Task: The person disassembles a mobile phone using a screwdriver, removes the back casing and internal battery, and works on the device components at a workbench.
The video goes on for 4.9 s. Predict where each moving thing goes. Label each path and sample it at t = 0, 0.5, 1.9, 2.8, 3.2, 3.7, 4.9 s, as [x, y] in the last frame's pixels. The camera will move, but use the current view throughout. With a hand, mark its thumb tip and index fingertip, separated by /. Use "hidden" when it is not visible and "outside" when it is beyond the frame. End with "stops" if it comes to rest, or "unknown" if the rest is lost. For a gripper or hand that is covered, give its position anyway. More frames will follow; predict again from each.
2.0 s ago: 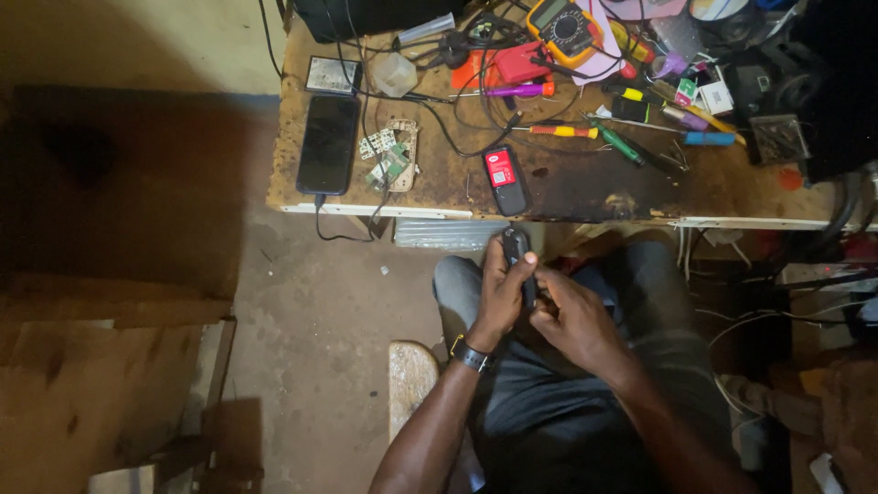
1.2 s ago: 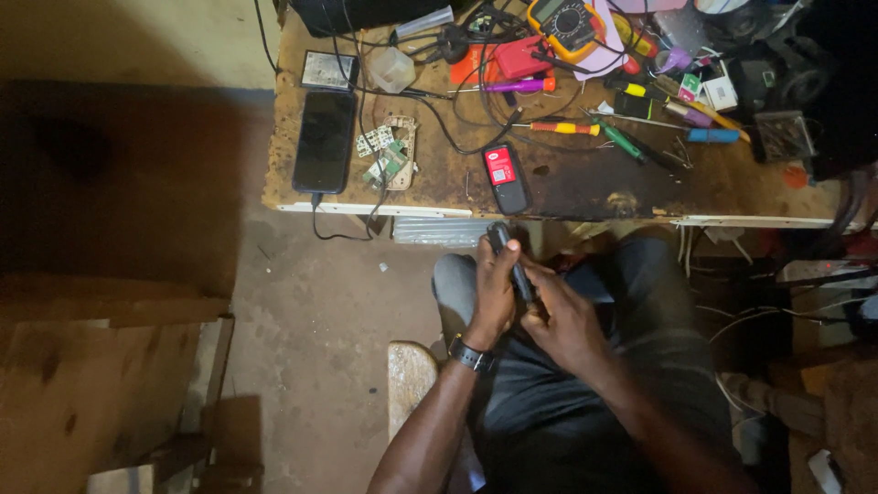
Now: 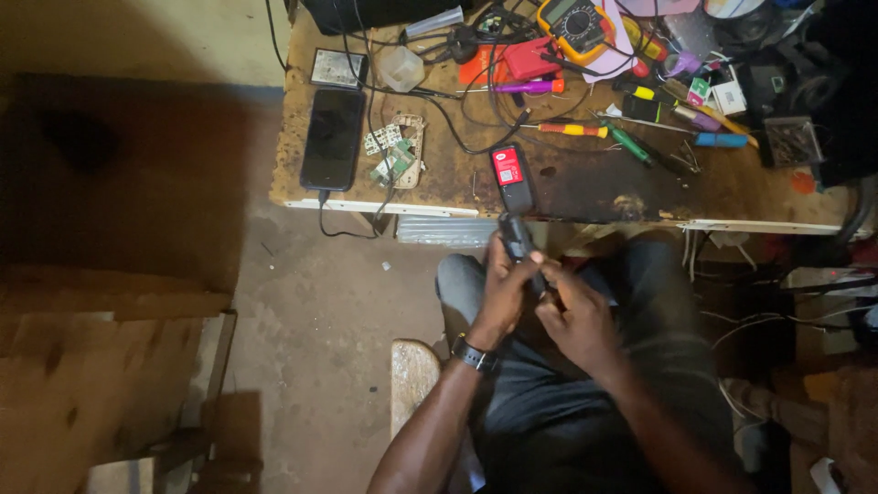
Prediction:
feature phone body with screen and circuit board: [520, 247] [539, 239] [498, 257] [510, 258] [522, 256] [532, 269] [528, 277]
left hand: [539, 247]/[522, 233] [553, 261]/[536, 237] [510, 244]/[507, 235] [491, 231]/[506, 229] [495, 231]/[520, 234] [516, 238]/[535, 245] [517, 242]/[551, 246]
right hand: [543, 295]/[538, 261] [554, 279]/[557, 250] [522, 298]/[514, 272] [527, 292]/[533, 286] [530, 268]/[530, 214] [547, 265]/[534, 232] [565, 271]/[536, 246]

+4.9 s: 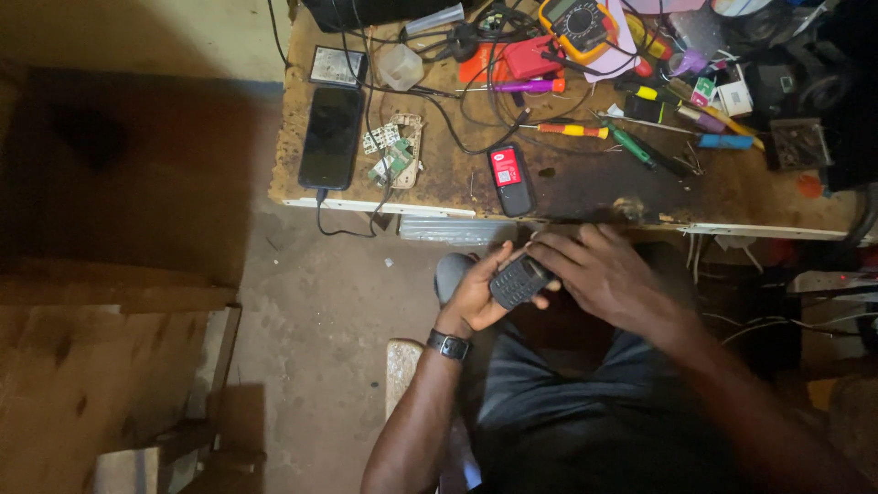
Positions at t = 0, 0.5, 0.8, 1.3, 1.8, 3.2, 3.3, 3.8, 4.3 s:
feature phone body with screen and circuit board: [521, 279] [503, 246] [500, 247] [493, 245] [485, 240] stops
black phone front casing: [523, 277] [503, 245] [501, 246] [534, 224] [523, 228] [525, 248] [523, 252] stops
rubber keypad, black with white underside: [510, 287] [504, 269] [511, 270] [501, 265] [497, 259] [534, 268] [532, 274] [538, 283] [532, 276]
left hand: [512, 243]/[546, 247] [479, 234]/[517, 221] [484, 246]/[503, 216] [471, 236]/[496, 213] [468, 235]/[494, 213] [508, 239]/[497, 229] [513, 241]/[499, 229] stops
right hand: [558, 273]/[529, 248] [527, 281]/[529, 258] [491, 288]/[517, 243] [553, 244]/[543, 235] [525, 254]/[531, 237] [540, 258]/[533, 242] [538, 262]/[532, 253] [545, 272]/[541, 266] [536, 265]/[531, 240]

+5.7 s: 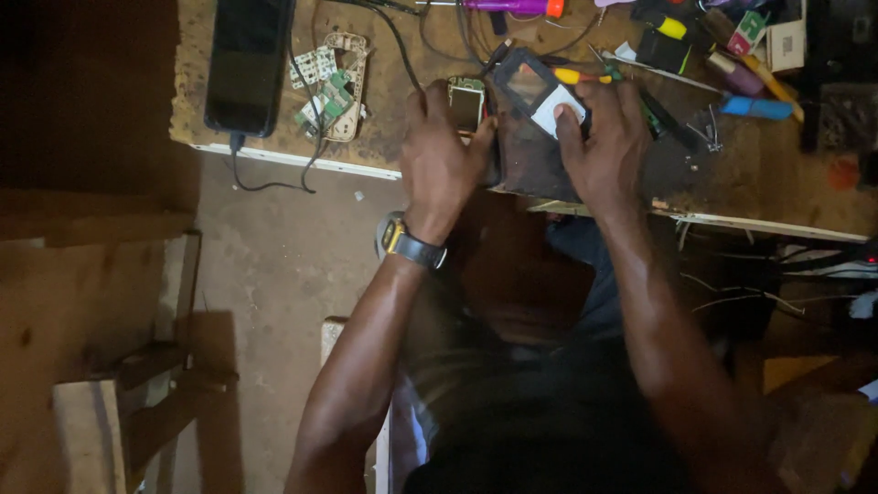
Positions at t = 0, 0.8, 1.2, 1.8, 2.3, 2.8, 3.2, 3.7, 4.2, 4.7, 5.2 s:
black phone front casing: [540, 93] [538, 94] [537, 97] [531, 97] [524, 106] [519, 100] [527, 97] [524, 99] [532, 100] stops
rubber keypad, black with white underside: [557, 113] [553, 114] [555, 118] [550, 119] [538, 123] [537, 122] [543, 117] [540, 117] [546, 117] stops
left hand: [494, 119]/[442, 81] [369, 247]/[328, 232] [386, 341]/[315, 332] [386, 341]/[317, 331] [383, 340]/[317, 331] [385, 343]/[317, 332] [387, 340]/[318, 333] [386, 339]/[318, 333] [384, 335]/[318, 328] stops
right hand: [561, 104]/[579, 85] [566, 108]/[580, 85] [577, 106]/[576, 91] [571, 108]/[572, 95] [549, 114]/[556, 106] [547, 110]/[559, 101] [557, 105]/[565, 97] [554, 105]/[561, 100] [554, 107]/[568, 111] [554, 109]/[566, 106] [561, 106]/[563, 99]

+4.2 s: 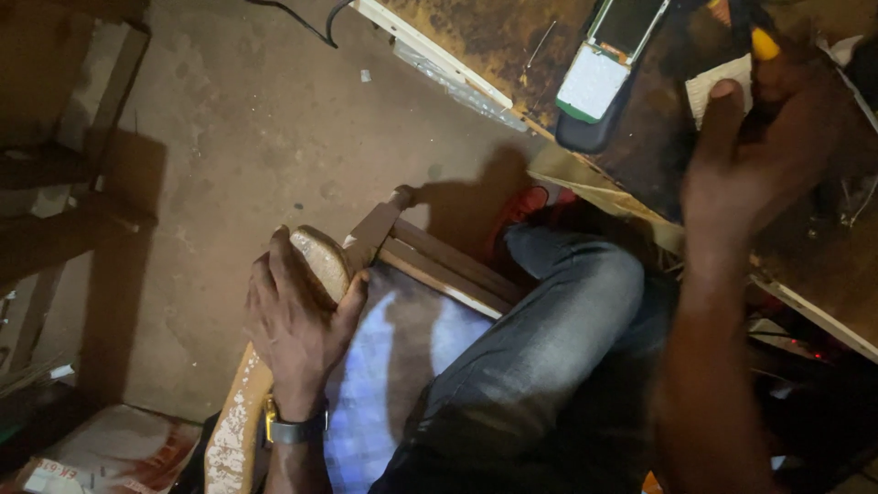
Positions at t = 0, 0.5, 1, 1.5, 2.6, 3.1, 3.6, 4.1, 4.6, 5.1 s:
black phone front casing: [716, 55] [710, 55] [712, 53] [712, 51] hidden hidden [716, 76] [734, 49] [722, 52] [717, 55]
rubber keypad, black with white underside: [718, 91] [713, 92] [716, 88] [716, 88] hidden hidden [716, 107] [740, 90] [725, 95] [720, 97]
left hand: [365, 274]/[282, 230] [362, 274]/[284, 231] [364, 270]/[284, 229] [365, 271]/[284, 229] [326, 259]/[286, 231] [326, 262]/[282, 234] [323, 264]/[283, 234] [521, 181]/[483, 130] [646, 109]/[608, 24] [624, 89]/[608, 17]
right hand: [745, 81]/[751, 96] [745, 84]/[755, 88] [745, 84]/[753, 74] [746, 85]/[760, 76] unknown

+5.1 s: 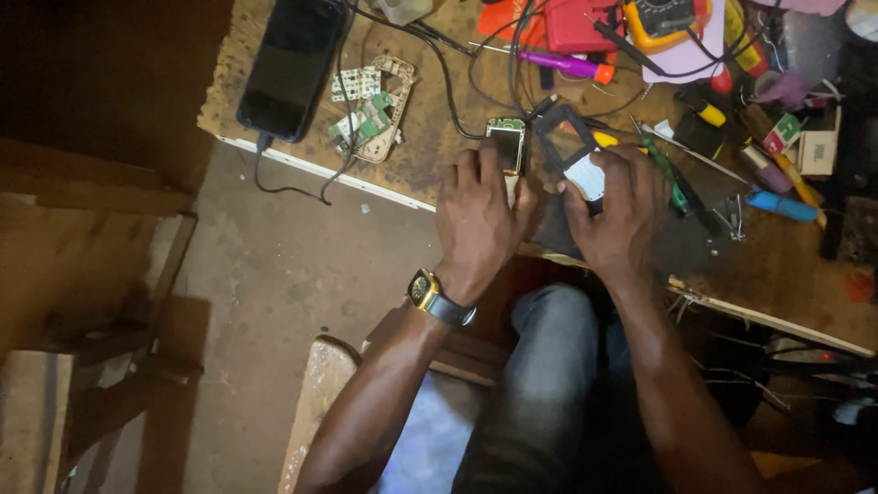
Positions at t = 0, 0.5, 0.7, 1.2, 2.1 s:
feature phone body with screen and circuit board: [503, 158] [494, 160] [494, 164] [476, 182] [502, 179]
left hand: [524, 186]/[494, 150] [499, 181]/[491, 128] [477, 174]/[492, 136] [438, 189]/[483, 154] [513, 207]/[500, 164]

